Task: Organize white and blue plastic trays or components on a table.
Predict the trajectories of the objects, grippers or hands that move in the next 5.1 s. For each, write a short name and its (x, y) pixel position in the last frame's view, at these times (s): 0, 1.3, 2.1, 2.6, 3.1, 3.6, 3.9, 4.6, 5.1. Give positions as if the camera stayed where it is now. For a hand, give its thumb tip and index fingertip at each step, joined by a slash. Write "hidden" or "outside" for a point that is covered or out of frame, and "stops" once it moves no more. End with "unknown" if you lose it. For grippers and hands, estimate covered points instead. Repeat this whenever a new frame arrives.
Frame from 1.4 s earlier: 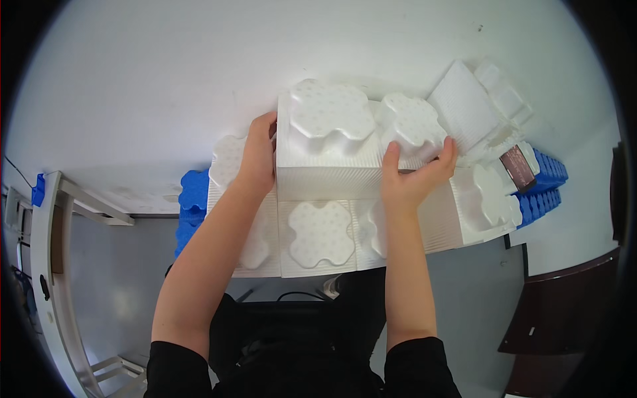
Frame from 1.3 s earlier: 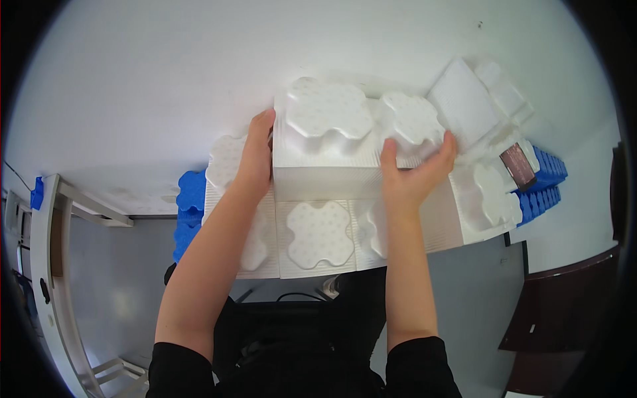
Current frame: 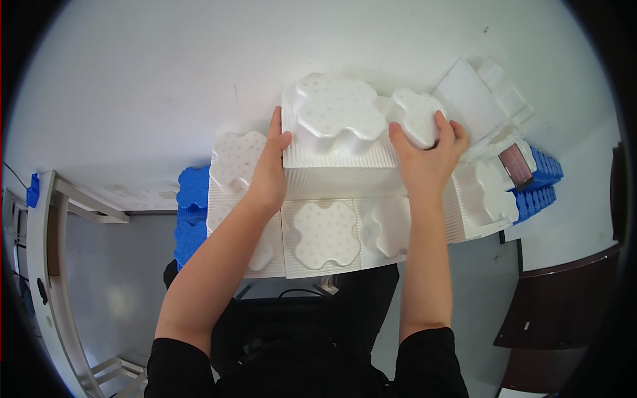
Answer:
white two-stud foam block: (358, 139) (361, 140) (359, 136) (361, 134) (360, 133) (359, 135) (364, 134) (359, 127) (376, 111)
left hand: (286, 135)/(280, 110) (284, 143)/(282, 113) (285, 135)/(282, 113) (281, 130)/(281, 111) (262, 123)/(271, 111) (279, 122)/(281, 110) (288, 126)/(280, 110) (266, 118)/(274, 106) (273, 113)/(265, 82)
right hand: (392, 129)/(436, 115) (398, 137)/(442, 121) (398, 129)/(439, 113) (398, 127)/(438, 112) (401, 125)/(438, 112) (403, 131)/(441, 115) (405, 136)/(443, 119) (400, 113)/(438, 100) (429, 103)/(471, 93)

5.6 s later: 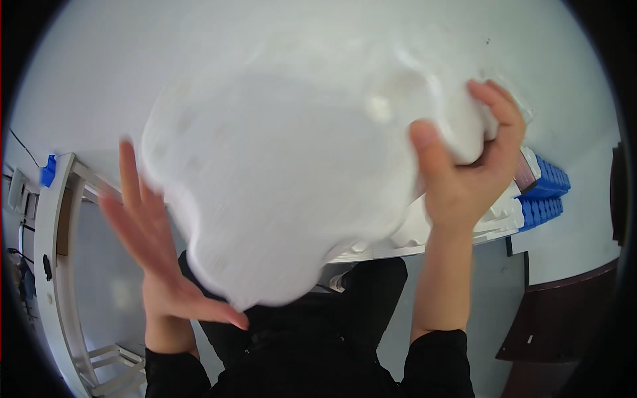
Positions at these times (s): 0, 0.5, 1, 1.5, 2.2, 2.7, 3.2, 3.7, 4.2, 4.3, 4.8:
white two-stud foam block: (348, 164) (142, 239) (182, 200) (191, 189) stops
left hand: (240, 322)/(112, 176) (152, 336)/(73, 308) (213, 253)/(160, 248) (195, 266)/(177, 249) (220, 192)/(206, 160) (217, 197)/(201, 154) unknown
right hand: (412, 125)/(475, 85) (290, 171)/(317, 88) (361, 187)/(371, 170) (357, 188)/(367, 176) (356, 189)/(365, 180) (356, 189)/(364, 181) unknown

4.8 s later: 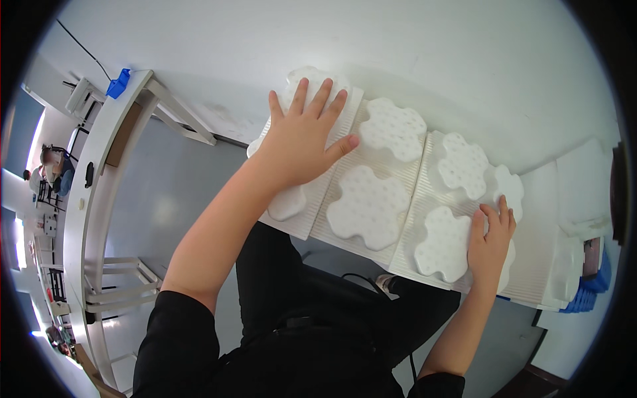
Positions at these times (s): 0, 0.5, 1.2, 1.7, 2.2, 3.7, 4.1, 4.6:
broken white single-stud foam block: (582, 185) (582, 185) (582, 185) (582, 185) (587, 183) (503, 255) (417, 190) (294, 74)
left hand: (351, 141)/(339, 94) (354, 143)/(341, 98) (356, 145)/(339, 102) (408, 280)/(440, 231) (393, 279)/(440, 238) (440, 344)/(487, 325) (392, 291)/(392, 234) (323, 149)/(236, 57)
right hand: (477, 217)/(482, 208) (478, 218)/(483, 209) (477, 219)/(483, 209) (490, 221)/(498, 208) unknown

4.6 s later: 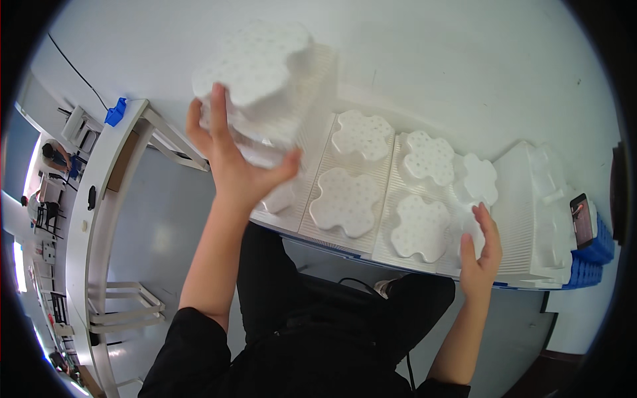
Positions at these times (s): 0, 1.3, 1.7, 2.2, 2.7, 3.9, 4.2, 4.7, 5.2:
broken white single-stud foam block: (269, 98) (290, 104) (295, 82) stops
white two-stud foam block: (532, 216) (532, 216) (532, 216) (529, 211) (532, 210) (589, 216) (444, 227) (301, 156) (278, 168)
left hand: (295, 154)/(224, 88) (315, 105)/(295, 64) (332, 137)/(330, 97) (371, 233)/(383, 194) unknown
right hand: (462, 244)/(475, 210) (473, 234)/(478, 221) (473, 237)/(479, 225) (540, 245)/(575, 240) (541, 238)/(567, 241) unknown

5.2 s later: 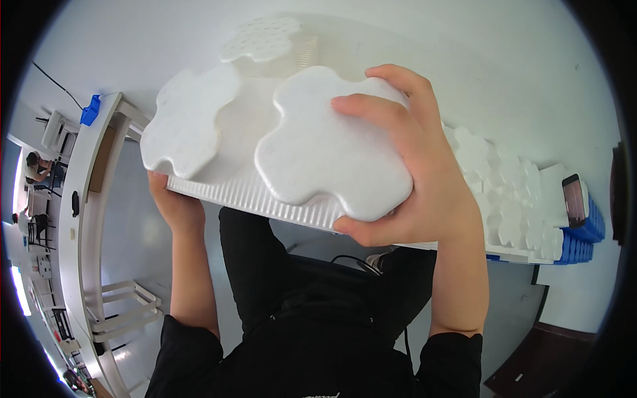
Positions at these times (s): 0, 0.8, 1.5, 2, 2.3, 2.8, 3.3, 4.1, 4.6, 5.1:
white two-stud foam block: (261, 149) (280, 147) (248, 151) (248, 152) (262, 147) (260, 142) (244, 150) (258, 144) (256, 144) (243, 139)
left hand: (155, 165)/(165, 139) (160, 159)/(171, 135) (160, 170)/(172, 146) (166, 169)/(178, 150) (165, 163)/(176, 146) (160, 159)/(168, 142) (157, 169)/(159, 156) (172, 156)/(193, 137) (163, 166)/(186, 144) (159, 160)/(178, 144)
right hand: (345, 222)/(341, 109) (356, 211)/(362, 113) (331, 213)/(332, 109) (330, 217)/(325, 114) (341, 211)/(347, 107) (341, 201)/(351, 103) (321, 221)/(339, 118) (405, 150)/(381, 118) (397, 150)/(380, 124) (393, 144)/(378, 119)

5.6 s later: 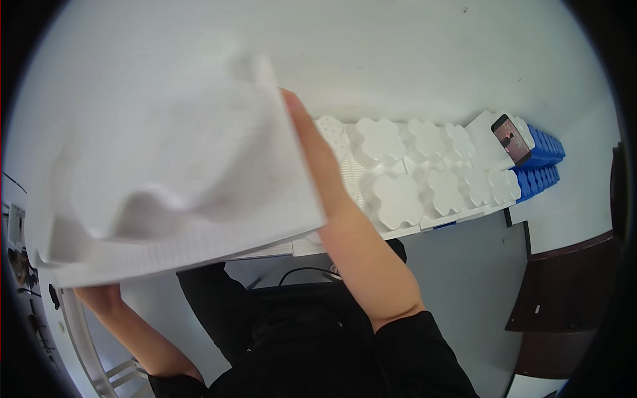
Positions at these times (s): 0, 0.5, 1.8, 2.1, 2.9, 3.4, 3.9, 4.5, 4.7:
white two-stud foam block: (159, 184) (354, 182) (367, 147) (359, 149) (358, 146) (358, 144) (358, 145) (296, 81) (294, 102)
left hand: (66, 263)/(72, 244) (210, 266)/(212, 193) (252, 245)/(226, 192) (270, 225)/(252, 165) (267, 226)/(253, 182) (267, 225)/(253, 182) (268, 223)/(253, 182) (210, 147)/(191, 131) (216, 162)/(191, 147)
right hand: (281, 102)/(256, 92) (448, 163)/(430, 143) (415, 200)/(424, 173) (409, 201)/(418, 174) (409, 203)/(419, 174) (408, 203)/(418, 175) (408, 203)/(417, 175) (367, 124)/(385, 98) (355, 140)/(374, 107)

